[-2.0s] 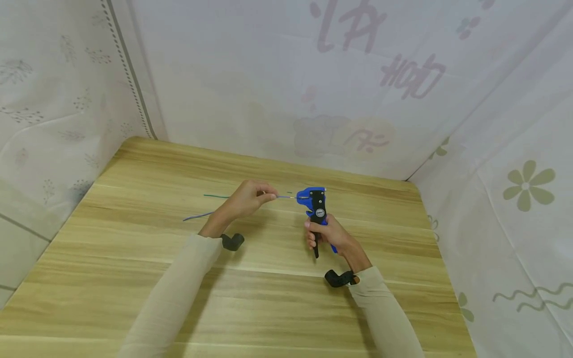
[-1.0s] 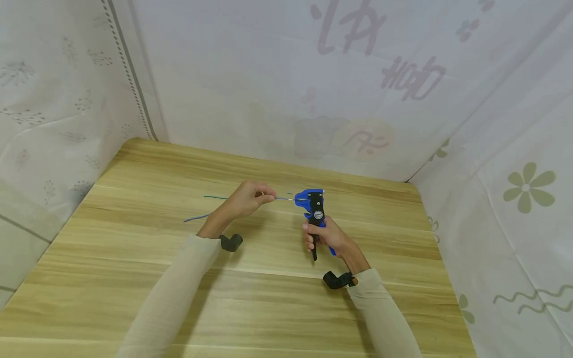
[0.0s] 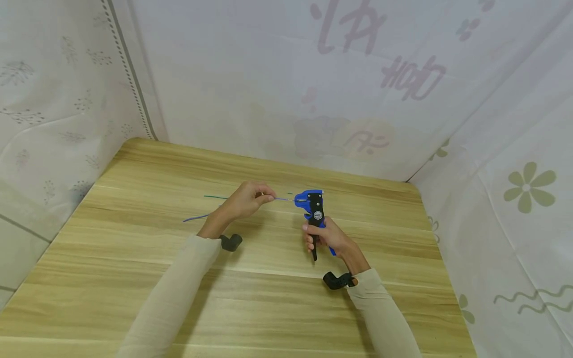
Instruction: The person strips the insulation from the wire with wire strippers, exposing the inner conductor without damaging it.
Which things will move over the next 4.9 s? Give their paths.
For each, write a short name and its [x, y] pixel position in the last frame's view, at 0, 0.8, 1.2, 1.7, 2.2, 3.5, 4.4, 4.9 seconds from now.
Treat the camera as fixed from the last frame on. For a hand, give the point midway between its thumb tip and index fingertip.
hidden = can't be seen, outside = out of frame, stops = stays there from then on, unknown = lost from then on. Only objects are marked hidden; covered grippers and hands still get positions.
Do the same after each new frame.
blue wire: [258, 196] [258, 196] [254, 193] [251, 192] [240, 193] [233, 198] stops
left hand: [267, 200] [267, 200] [262, 197] [260, 196] [249, 192] [241, 198] stops

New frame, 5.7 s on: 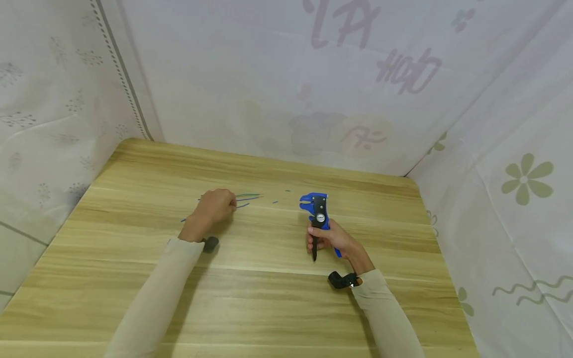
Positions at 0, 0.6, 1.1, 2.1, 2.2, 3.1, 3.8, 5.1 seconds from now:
blue wire: [215, 212] [217, 208] [224, 203] [243, 199] [246, 201] [257, 202] stops
left hand: [226, 208] [224, 206] [232, 205] [256, 200] [258, 202] [270, 205] stops

